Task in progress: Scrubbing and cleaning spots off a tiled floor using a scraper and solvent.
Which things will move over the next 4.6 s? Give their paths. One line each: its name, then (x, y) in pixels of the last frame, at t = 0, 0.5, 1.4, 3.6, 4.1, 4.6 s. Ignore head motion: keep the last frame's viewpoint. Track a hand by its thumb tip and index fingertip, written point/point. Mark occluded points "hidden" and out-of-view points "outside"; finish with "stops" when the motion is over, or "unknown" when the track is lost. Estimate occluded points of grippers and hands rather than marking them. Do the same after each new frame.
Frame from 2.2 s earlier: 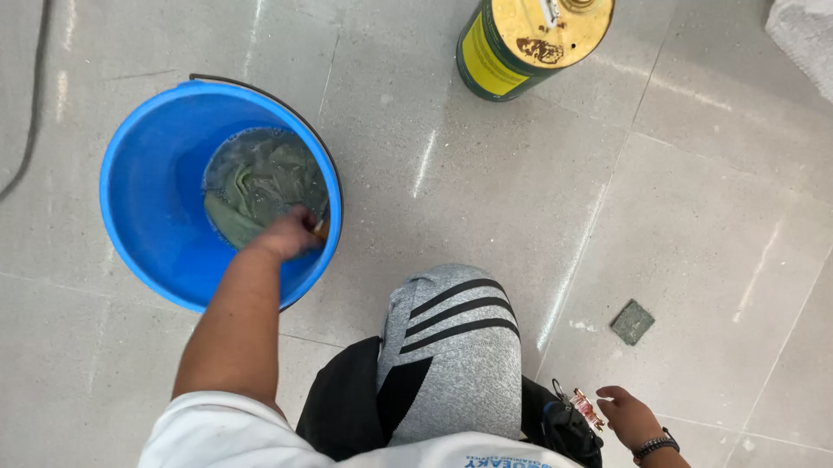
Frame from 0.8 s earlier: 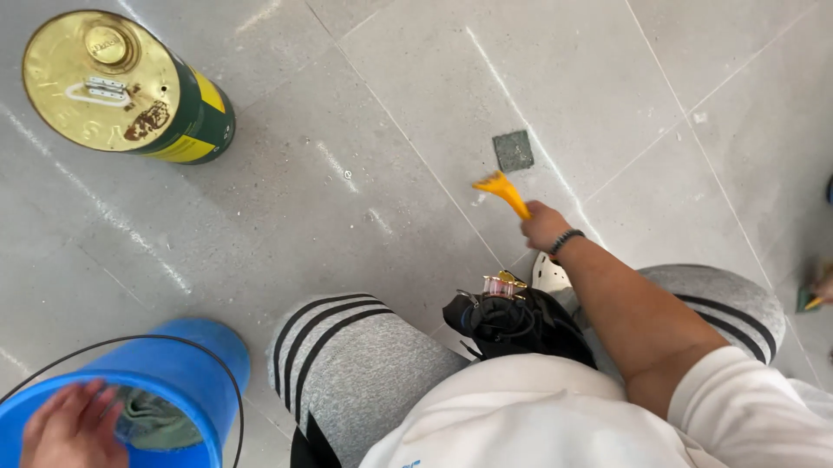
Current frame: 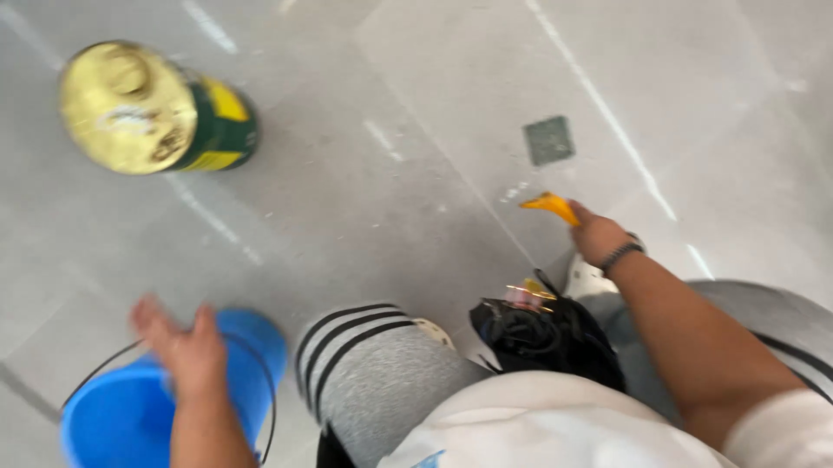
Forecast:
yellow plastic scraper: (556, 207) (576, 224) (772, 50) (828, 163) outside (756, 154)
left hand: (208, 310)/(147, 298) (192, 172)/(154, 151) unknown
right hand: (574, 230)/(572, 201) (602, 252)/(604, 219) (788, 79)/(794, 43) (819, 186)/outside (815, 178)/outside (781, 188)/(775, 155)

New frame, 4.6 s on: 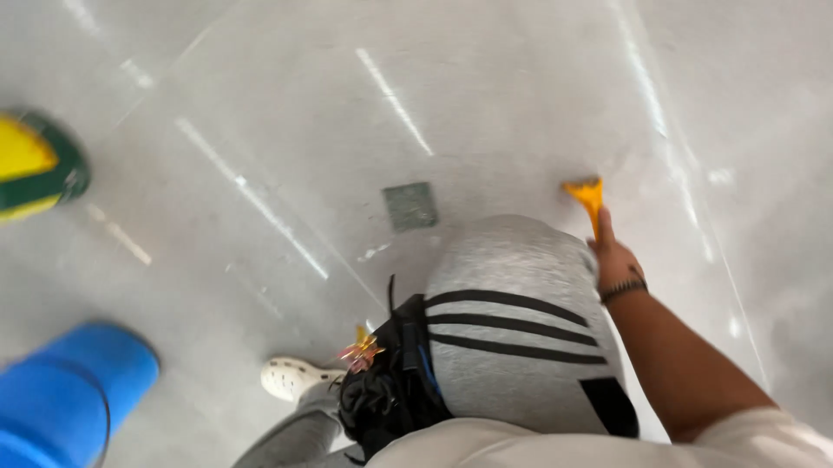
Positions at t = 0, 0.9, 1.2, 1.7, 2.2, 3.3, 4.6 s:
yellow plastic scraper: (590, 200) (449, 151) (383, 195) (351, 209) (199, 260) (174, 261) (130, 253)
dark green square scouring pad: (410, 207) (445, 157) (395, 134) stops
left hand: (100, 455)/(86, 452) outside (200, 383)/(189, 364) (177, 378)/(173, 349) (171, 368)/(164, 349) (187, 283)/(178, 263) (141, 268)/(133, 253)
right hand: (604, 240)/(605, 205) (470, 163)/(459, 148) (391, 185)/(391, 176) (363, 210)/(367, 197) (226, 273)/(227, 258) (549, 294)/(557, 264) (532, 281)/(545, 253)

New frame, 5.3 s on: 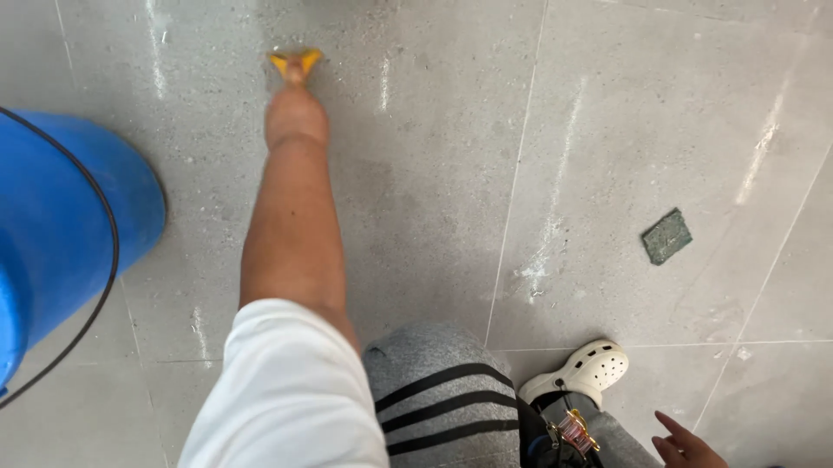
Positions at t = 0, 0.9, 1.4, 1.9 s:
yellow plastic scraper: (295, 70) (367, 93) (341, 103) (388, 129)
left hand: (297, 94)/(289, 61) (363, 117)/(366, 82) (344, 121)/(342, 92) (371, 142)/(372, 112)
right hand: (657, 440)/(664, 421) (626, 432)/(632, 413) (604, 434)/(607, 412) (625, 406)/(625, 388)

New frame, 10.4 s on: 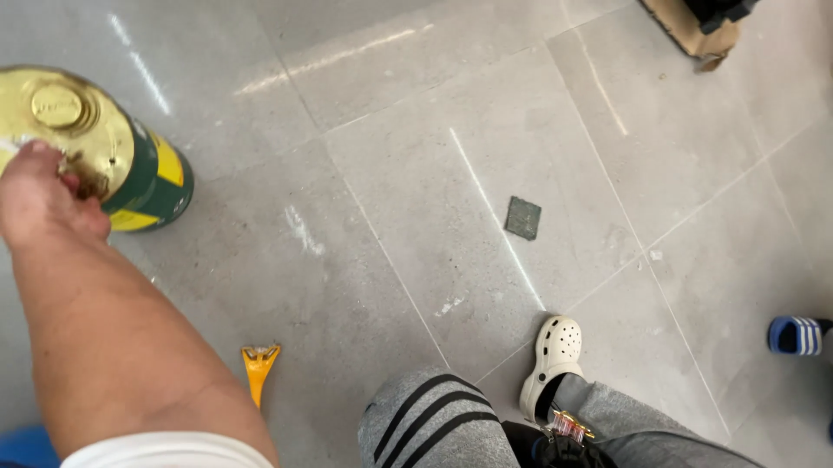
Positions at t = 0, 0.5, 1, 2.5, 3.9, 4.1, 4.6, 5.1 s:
green and yellow solvent can: (94, 153) (159, 263) (284, 304) (523, 332) (594, 326) (592, 329) (591, 328) (510, 294)
left hand: (37, 146)/(51, 146) (141, 254)/(160, 260) (317, 302)/(321, 309) (649, 349)/(637, 347) (594, 300)/(595, 299) (590, 301)/(592, 299) (589, 304)/(589, 300) (536, 322)/(533, 318)

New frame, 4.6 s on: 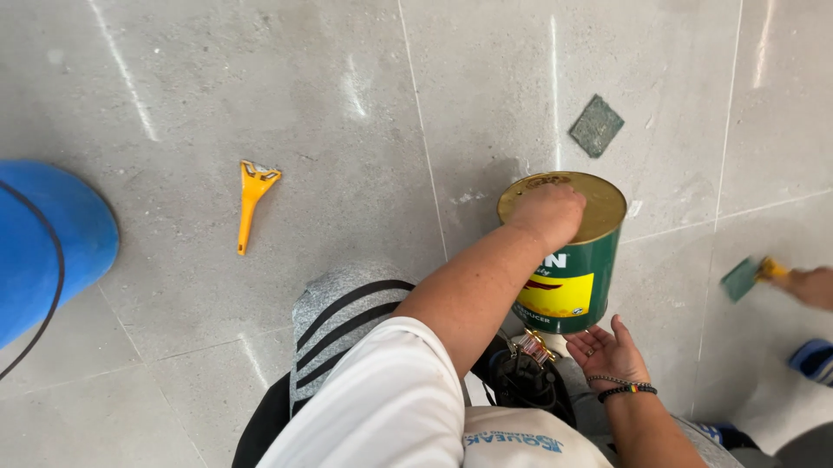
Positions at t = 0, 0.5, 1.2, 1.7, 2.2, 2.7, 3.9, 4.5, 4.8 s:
yellow plastic scraper: (251, 199) (251, 199) (251, 199) (251, 199) (213, 201) (483, 141) (518, 164) (480, 162) (486, 144)
green and yellow solvent can: (562, 250) (489, 174) (94, 69) (68, 114) (68, 114) (68, 114) hidden hidden hidden
dark green square scouring pad: (596, 126) (596, 126) (596, 126) (596, 126) (596, 126) (596, 126) (501, 162) (465, 164) (472, 143)
left hand: (568, 213)/(572, 211) (487, 193)/(488, 191) (63, 43)/(32, 44) (137, 192)/(106, 172) (228, 242)/(218, 229) (469, 202)/(474, 191) (487, 293)/(451, 259) stops
right hand: (617, 313)/(584, 324) (528, 227)/(498, 243) (583, 267)/(566, 276) (549, 259)/(540, 258) (540, 269)/(536, 261) (526, 203)/(509, 196) (548, 188)/(531, 166) (511, 182)/(493, 165) (511, 168)/(498, 141)

